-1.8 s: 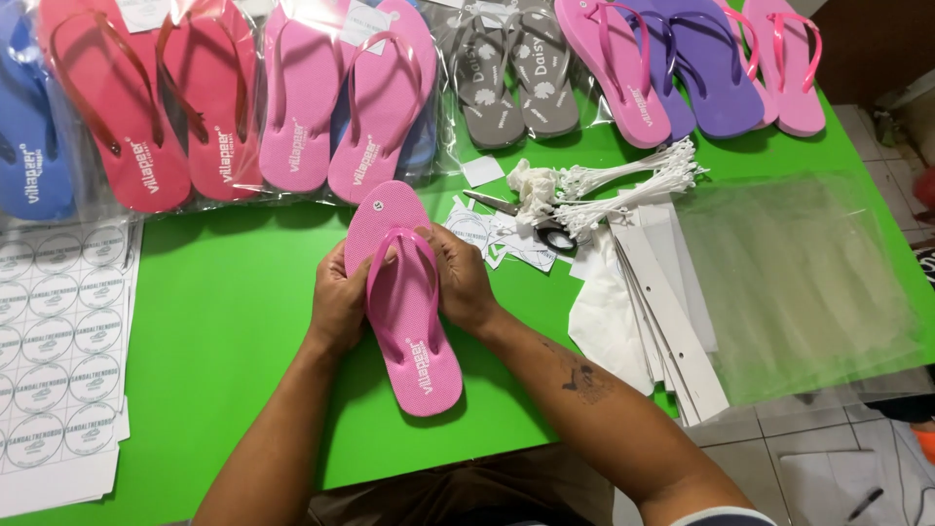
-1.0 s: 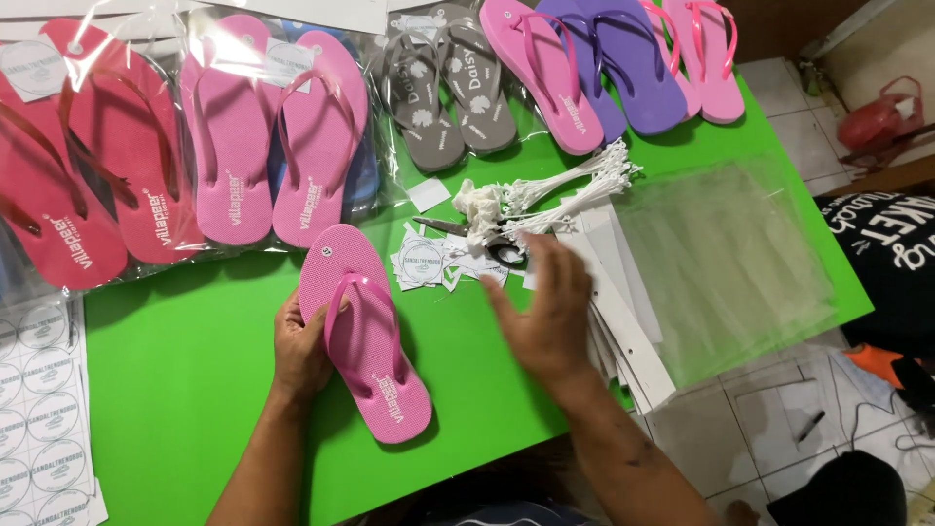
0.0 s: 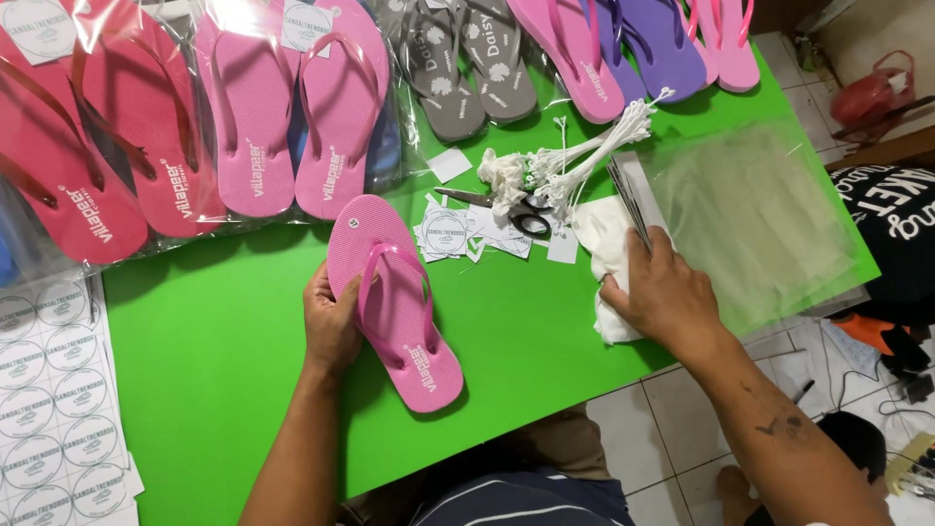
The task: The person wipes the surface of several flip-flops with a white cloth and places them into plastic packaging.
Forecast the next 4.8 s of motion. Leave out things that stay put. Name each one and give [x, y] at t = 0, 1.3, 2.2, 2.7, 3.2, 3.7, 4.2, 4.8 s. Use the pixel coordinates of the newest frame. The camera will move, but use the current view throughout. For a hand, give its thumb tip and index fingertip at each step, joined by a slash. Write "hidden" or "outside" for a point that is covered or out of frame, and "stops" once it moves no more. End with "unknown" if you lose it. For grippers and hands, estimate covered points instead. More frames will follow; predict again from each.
pink flip-flop: [393, 304] [391, 302] [396, 297] [393, 298] [390, 306] [366, 272] [363, 279] [314, 275]
crumpled white wiping cloth: [504, 180] [504, 180] [504, 180] [504, 180] [541, 108] [432, 280] [437, 288] [456, 289]
stack of white header cards: [638, 212] [733, 207] [645, 271] stops
bundle of white plastic tag ties: [592, 156] [592, 156] [586, 133] [595, 167] stops
left hand: [366, 273]/[369, 256] [367, 271]/[370, 253] [378, 260]/[373, 267] [375, 262]/[371, 266] [372, 266]/[366, 270] [344, 236]/[346, 249] [360, 264]/[369, 261] [281, 256]/[319, 240]
right hand: [603, 287]/[632, 231] [729, 228]/[699, 210] [606, 143]/[618, 139] [556, 187]/[547, 131] [546, 94]/[545, 83] [384, 296]/[410, 306] [391, 287]/[430, 315] [455, 313]/[440, 299]

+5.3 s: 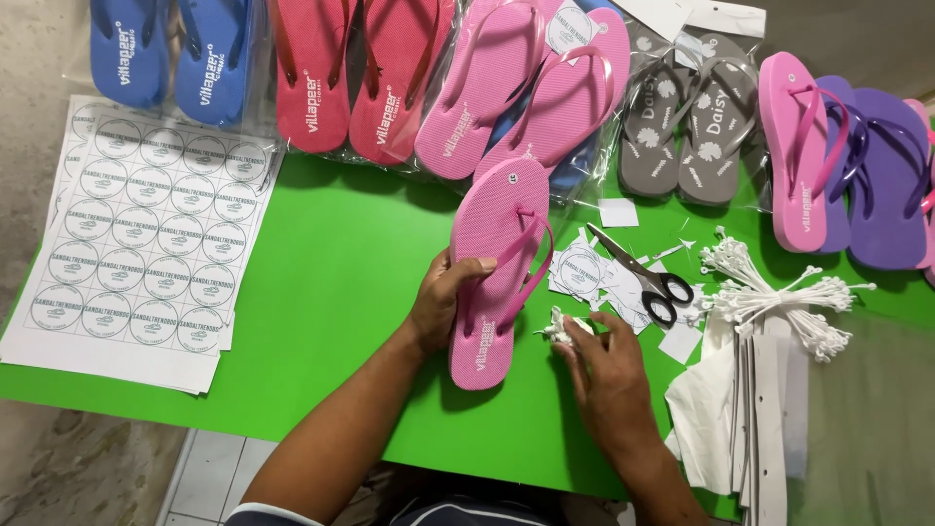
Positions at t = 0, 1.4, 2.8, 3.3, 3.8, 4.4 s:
pink flip-flop: [492, 273] [506, 276] [510, 284] [495, 259] [481, 253] [472, 252]
crumpled white wiping cloth: [567, 329] [558, 167] [537, 189] [565, 188] [508, 250] [517, 248]
left hand: [489, 262]/[500, 247] [520, 298]/[513, 275] [521, 308]/[520, 282] [522, 283]/[501, 263] [508, 275]/[494, 247] [486, 277]/[483, 249]
right hand: [563, 356]/[566, 320] [555, 184]/[559, 173] [542, 200]/[543, 191] [563, 195]/[572, 181] [517, 250]/[524, 232] [494, 228]/[497, 219]

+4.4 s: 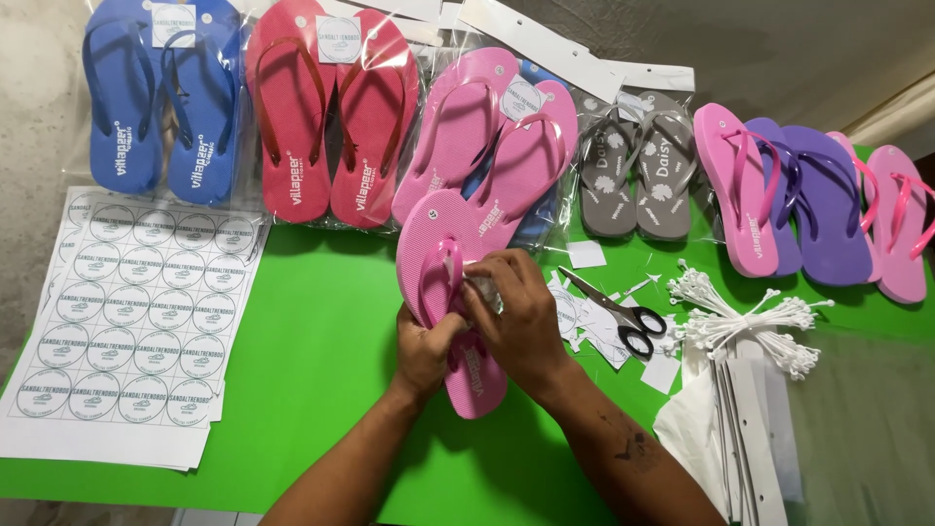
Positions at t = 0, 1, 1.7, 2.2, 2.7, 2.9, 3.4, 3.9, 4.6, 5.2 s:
pink flip-flop: [451, 302] [458, 308] [461, 314] [474, 324] [500, 313] [501, 318] [511, 324] [534, 268] [515, 230] [514, 233]
crumpled white wiping cloth: [489, 297] [500, 256] [543, 272] [567, 310] [557, 325] [553, 332] [563, 334] [650, 270] [613, 235] [560, 256]
left hand: [467, 324]/[462, 298] [488, 326]/[477, 303] [503, 329]/[483, 297] [464, 299]/[489, 299] [493, 289]/[509, 290] [501, 294]/[506, 293] [508, 308]/[527, 307] [511, 246]/[551, 225] [465, 213]/[540, 198] [512, 228]/[514, 237]
right hand: [467, 280]/[469, 271] [500, 261]/[507, 253] [545, 274]/[553, 269] [549, 292]/[553, 309] [574, 299]/[554, 324] [521, 316]/[540, 326] [547, 309]/[550, 335] [617, 252]/[633, 250] [609, 240]/[608, 194] [559, 262]/[581, 218]

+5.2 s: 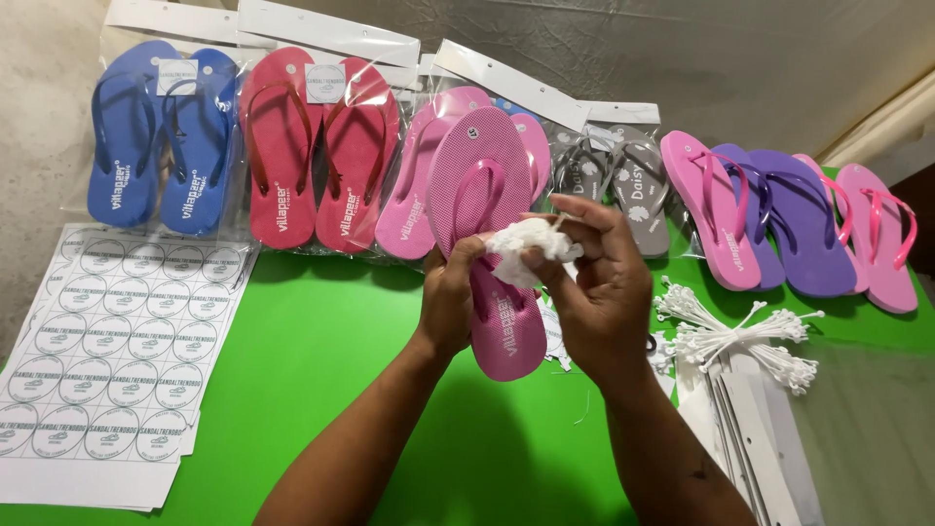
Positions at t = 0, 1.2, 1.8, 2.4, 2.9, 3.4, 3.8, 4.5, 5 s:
pink flip-flop: [489, 243] [511, 262] [397, 206] [387, 212] [371, 214] [373, 215] [380, 219] [445, 230] [523, 268]
crumpled white wiping cloth: [527, 250] [545, 236] [471, 272] [472, 267] [468, 273] [456, 282] [476, 271] [549, 223] [540, 246]
left hand: [487, 238]/[489, 247] [527, 257]/[535, 248] [397, 209]/[394, 201] [398, 231]/[389, 211] [373, 229]/[363, 211] [377, 227]/[361, 209] [385, 232]/[377, 213] [425, 225]/[453, 214] [537, 276]/[540, 268]
right hand: [526, 255]/[545, 212] [542, 230]/[547, 208] [475, 289]/[459, 266] [483, 276]/[476, 252] [476, 282]/[461, 261] [466, 288]/[453, 264] [484, 281]/[472, 257] [546, 230]/[548, 213] [537, 241]/[537, 220]

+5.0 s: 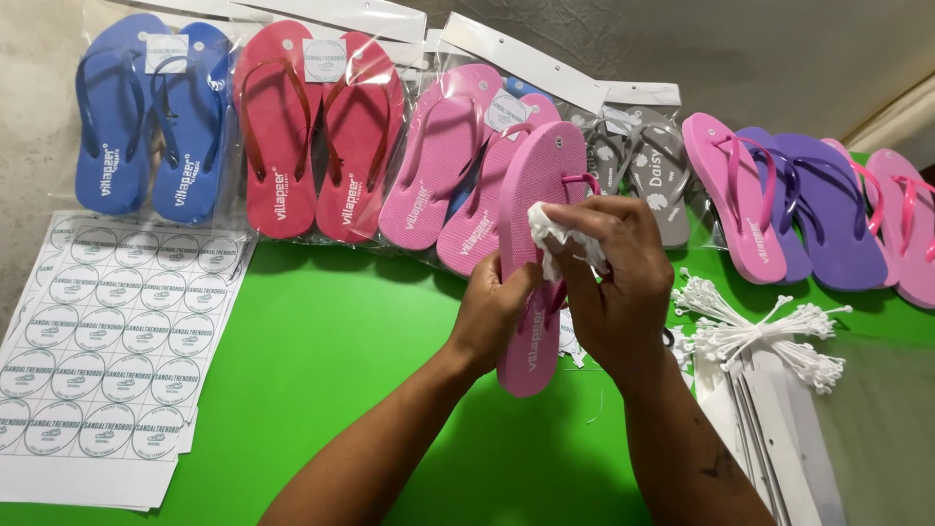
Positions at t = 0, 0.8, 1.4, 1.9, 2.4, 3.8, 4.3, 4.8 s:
pink flip-flop: [536, 259] [573, 284] [572, 289] [588, 295] [530, 249] [409, 387] stops
pink flip-flop: [733, 196] [733, 196] [733, 196] [733, 196] [733, 196] [733, 196] [738, 191] [487, 248]
crumpled white wiping cloth: [560, 237] [600, 219] [576, 244] [670, 191] [616, 239] [602, 265] stops
left hand: [552, 268]/[555, 259] [585, 317]/[598, 288] [583, 304]/[593, 275] [602, 331]/[602, 287] [517, 221]/[529, 210] [230, 157]/[306, 216] [277, 153]/[337, 205] [454, 173]/[466, 169]
right hand: [556, 231]/[557, 208] [598, 216]/[596, 199] [585, 242]/[586, 221] [662, 181]/[678, 174] [620, 244]/[620, 231] [611, 207]/[633, 199] [724, 221]/[770, 222] [468, 345]/[538, 255]

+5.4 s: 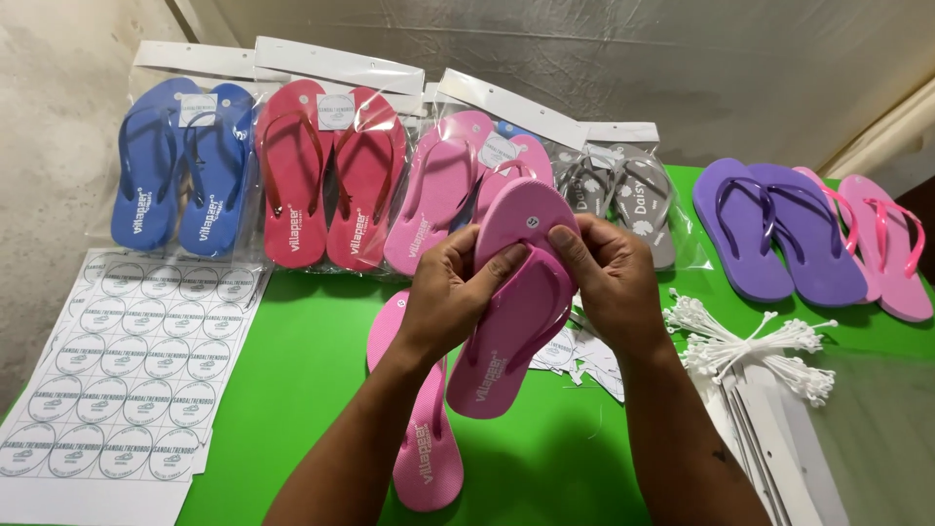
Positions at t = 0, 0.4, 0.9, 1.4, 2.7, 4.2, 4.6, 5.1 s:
pink flip-flop: [511, 297] [510, 266] [477, 261] [463, 266] [492, 287] [519, 289] [484, 268] [495, 277]
crumpled white wiping cloth: [593, 286] [593, 286] [596, 278] [600, 248] [540, 259] [567, 231] [520, 269] [526, 266]
left hand: [525, 251]/[522, 240] [509, 238]/[511, 206] [474, 218]/[471, 198] [457, 218]/[446, 209] [506, 264]/[496, 226] [524, 273]/[524, 235] [477, 251]/[466, 212] [494, 257]/[487, 219]
right hand: [549, 227]/[532, 235] [601, 245]/[617, 231] [595, 283]/[617, 277] [596, 225]/[575, 237] [540, 249]/[525, 234] [576, 228]/[564, 197] [529, 263]/[504, 241] [533, 259]/[515, 233]

